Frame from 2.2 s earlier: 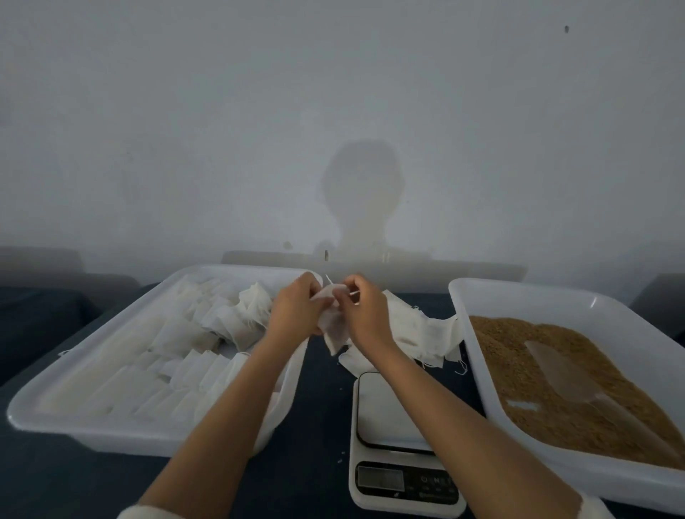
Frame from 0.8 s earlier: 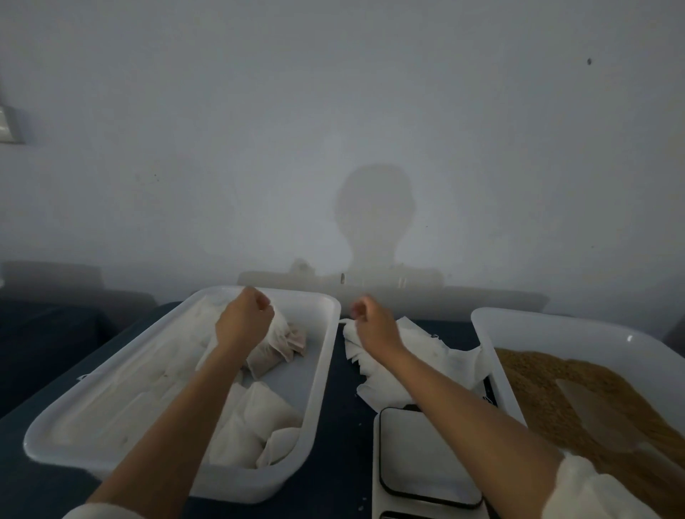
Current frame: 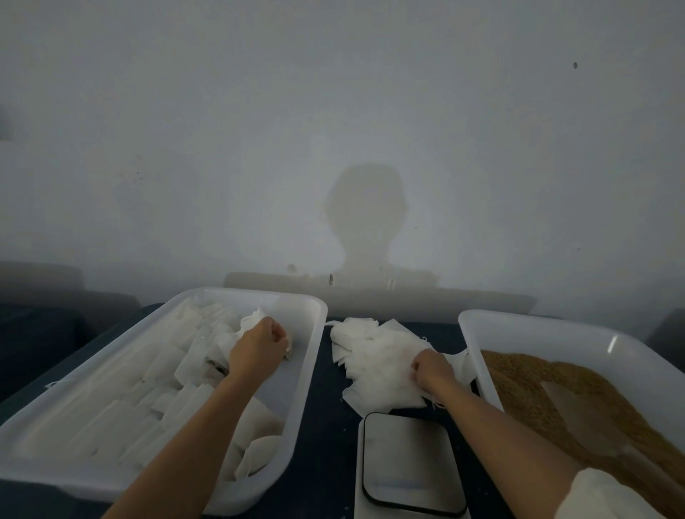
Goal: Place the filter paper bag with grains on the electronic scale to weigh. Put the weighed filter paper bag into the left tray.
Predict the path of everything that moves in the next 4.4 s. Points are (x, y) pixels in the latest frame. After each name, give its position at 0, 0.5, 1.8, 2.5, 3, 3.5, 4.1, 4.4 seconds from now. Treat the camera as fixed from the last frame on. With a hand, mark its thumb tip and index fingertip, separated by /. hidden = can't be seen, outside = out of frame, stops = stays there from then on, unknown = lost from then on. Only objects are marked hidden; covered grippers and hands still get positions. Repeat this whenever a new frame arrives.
white filter paper bag: (407, 369) (416, 330) (588, 451) (590, 451) (587, 451) (581, 451) (585, 453) (581, 446)
left hand: (282, 333)/(279, 334) (350, 330)/(352, 328) (585, 427)/(576, 431) (597, 425)/(584, 433) (593, 408)/(600, 431) (580, 405)/(589, 436) (587, 427)/(583, 438) (564, 414)/(587, 425)
right hand: (417, 364)/(415, 368) (427, 321)/(439, 335) (577, 411)/(576, 437) (582, 404)/(559, 413) (581, 406)/(563, 425) (575, 430)/(558, 430) (579, 419)/(564, 430) (587, 426)/(589, 437)

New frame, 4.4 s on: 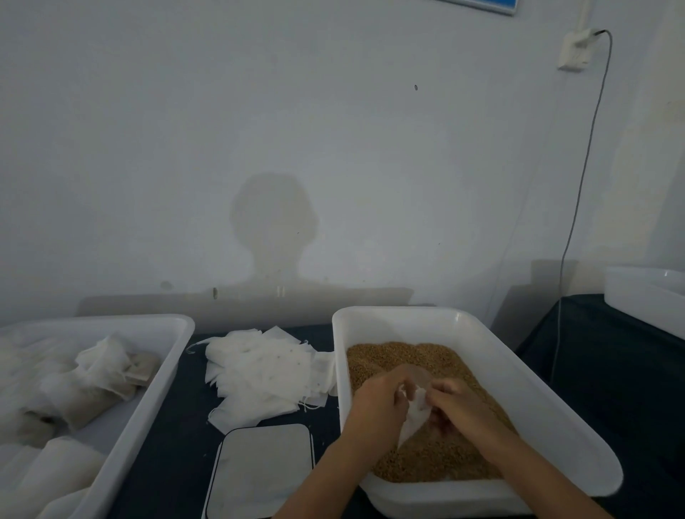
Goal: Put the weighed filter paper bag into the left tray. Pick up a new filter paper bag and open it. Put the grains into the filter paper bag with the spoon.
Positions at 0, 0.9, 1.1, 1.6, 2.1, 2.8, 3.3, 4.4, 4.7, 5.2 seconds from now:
clear plastic scoop: (422, 377) (439, 390) (414, 384) (418, 354) (472, 391) (468, 387) (461, 368) (429, 402) (409, 400) (463, 362)
white filter paper bag: (413, 417) (404, 403) (407, 406) (408, 415) (410, 417) (411, 422) (410, 424) (383, 394) (381, 393) (397, 408)
left hand: (399, 392)/(414, 398) (397, 407)/(400, 394) (396, 408)/(400, 395) (383, 387)/(393, 387) (405, 393)/(407, 392) (414, 403)/(421, 386) (415, 395)/(419, 375) (372, 366)/(387, 360) (370, 366)/(382, 358) (395, 377)/(394, 362)
right hand: (420, 398)/(420, 408) (453, 383)/(463, 384) (421, 382)/(429, 383) (434, 368)/(448, 370) (508, 402)/(511, 395) (495, 384)/(497, 368) (489, 359)/(490, 342) (445, 392)/(458, 394) (417, 402)/(430, 403) (498, 369)/(500, 363)

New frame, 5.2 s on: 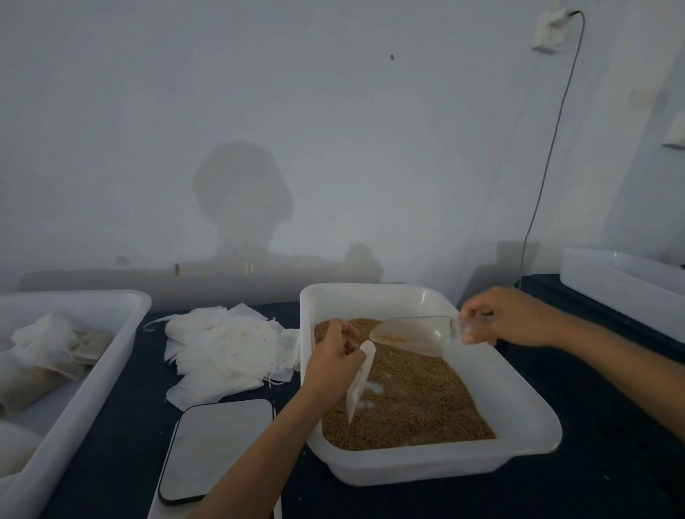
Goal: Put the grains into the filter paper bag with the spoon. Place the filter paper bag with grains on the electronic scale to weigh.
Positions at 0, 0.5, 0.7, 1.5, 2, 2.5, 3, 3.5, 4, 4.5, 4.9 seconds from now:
clear plastic scoop: (425, 335) (414, 339) (406, 329) (391, 376) (394, 382) stops
white filter paper bag: (360, 380) (363, 395) (366, 393) (272, 351) (213, 409) (222, 424) (225, 431) (225, 431) (226, 432) (221, 430) (128, 358)
left hand: (359, 350)/(359, 336) (375, 359)/(369, 345) (367, 359)/(367, 346) (266, 314)/(278, 308) (207, 352)/(225, 356) (217, 419)/(214, 405) (186, 398)/(171, 373) (181, 401)/(173, 382) (212, 411)/(208, 391) (234, 408)/(219, 378) (131, 325)/(114, 336)
right hand: (457, 341)/(459, 335) (440, 319)/(432, 305) (432, 305)/(430, 295) (395, 371)/(402, 359) (214, 396)/(222, 380) (227, 404)/(244, 415) (257, 390)/(256, 361) (256, 389)/(258, 365) (254, 405)/(253, 383) (237, 395)/(235, 381) (150, 336)/(144, 314)

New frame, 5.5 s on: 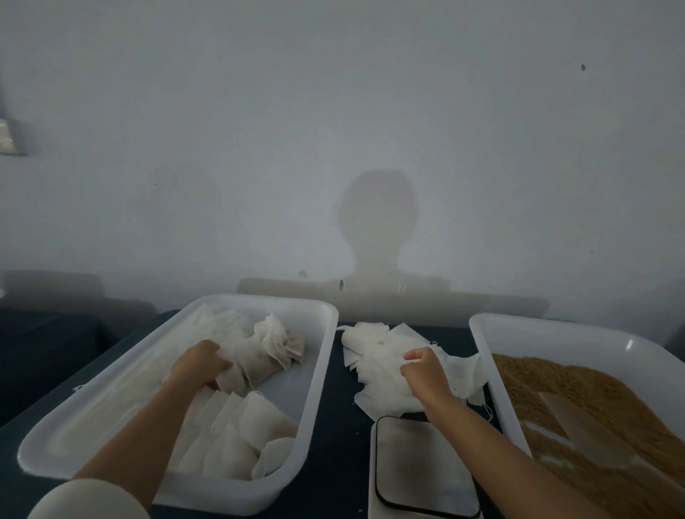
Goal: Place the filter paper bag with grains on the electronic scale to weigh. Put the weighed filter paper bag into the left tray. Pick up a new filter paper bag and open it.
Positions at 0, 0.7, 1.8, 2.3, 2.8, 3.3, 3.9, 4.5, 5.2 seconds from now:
clear plastic scoop: (599, 444) (599, 444) (599, 444) (599, 444) (599, 444) (599, 444) (616, 449) outside (593, 393)
white filter paper bag: (379, 401) (373, 401) (530, 343) outside outside outside outside outside outside
left hand: (227, 365)/(217, 361) (277, 322)/(274, 318) (458, 342)/(454, 354) (563, 386)/(546, 382) (600, 392)/(597, 409) (591, 405)/(590, 402) (575, 407)/(583, 428) (575, 426)/(595, 430) (564, 406)/(571, 405)
right hand: (407, 369)/(404, 353) (399, 408)/(360, 388) (484, 329)/(471, 326) (611, 387)/(627, 395) (595, 415)/(600, 421) (602, 411)/(605, 429) (623, 463)/(641, 447) outside (634, 402)/(643, 401)

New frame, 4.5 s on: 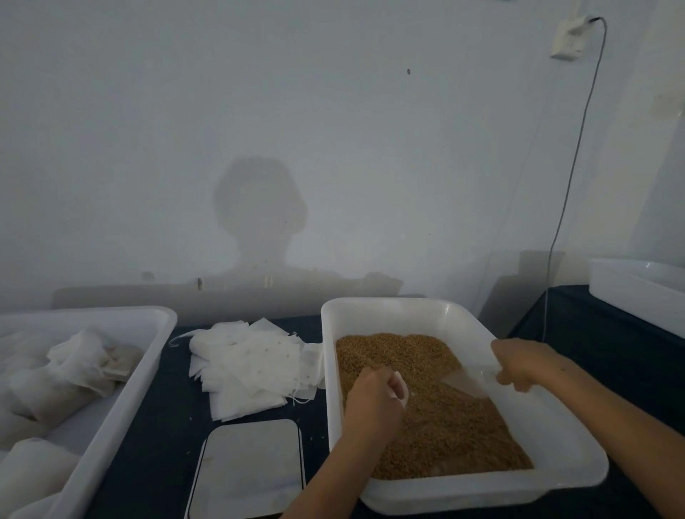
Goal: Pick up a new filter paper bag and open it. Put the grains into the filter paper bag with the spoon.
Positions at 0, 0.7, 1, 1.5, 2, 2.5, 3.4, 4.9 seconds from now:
clear plastic scoop: (473, 381) (417, 356) (437, 355) (447, 382) (449, 374) (449, 382) (454, 378) (436, 397)
white filter paper bag: (400, 390) (400, 389) (387, 386) (393, 380) (395, 397) (388, 415) (390, 397) (313, 394)
left hand: (390, 391)/(402, 391) (383, 375)/(388, 373) (372, 366)/(377, 366) (381, 372)/(384, 386) (388, 374)/(390, 381) (389, 372)/(390, 376) (371, 359)/(374, 367) (303, 343)/(304, 353)
right hand: (501, 376)/(503, 366) (443, 358)/(449, 356) (483, 368)/(488, 368) (502, 383)/(505, 379) (495, 362)/(499, 355) (502, 378)/(504, 375) (510, 388)/(509, 383) (308, 380)/(313, 378)

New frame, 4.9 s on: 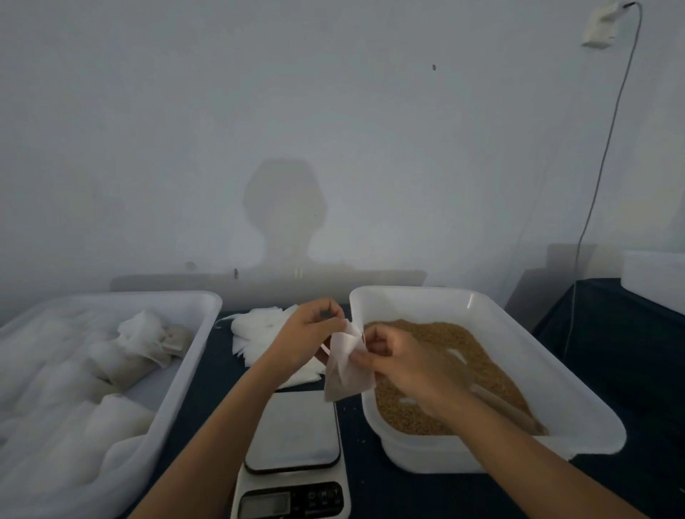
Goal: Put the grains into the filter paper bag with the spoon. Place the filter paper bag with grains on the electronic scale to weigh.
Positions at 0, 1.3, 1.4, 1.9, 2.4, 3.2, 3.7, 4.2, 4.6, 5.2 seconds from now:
white filter paper bag: (348, 365) (289, 414) (289, 414) (289, 416) (289, 416) (274, 406) (151, 339) (105, 374) (105, 384) hidden
left hand: (339, 321)/(340, 328) (278, 397)/(266, 389) (276, 396)/(262, 379) (242, 388)/(233, 378) (258, 393)/(249, 382) (278, 374)/(269, 378) (152, 310)/(146, 316) (95, 363)/(83, 358) (102, 331)/(93, 328) (139, 327)/(140, 323)
right hand: (344, 352)/(348, 350) (303, 385)/(293, 386) (304, 387)/(294, 378) (325, 391)/(320, 365) (322, 392)/(312, 374) (300, 375)/(279, 367) (175, 359)/(169, 325) (152, 387)/(155, 398) (255, 335)/(250, 320) (302, 343)/(307, 346)

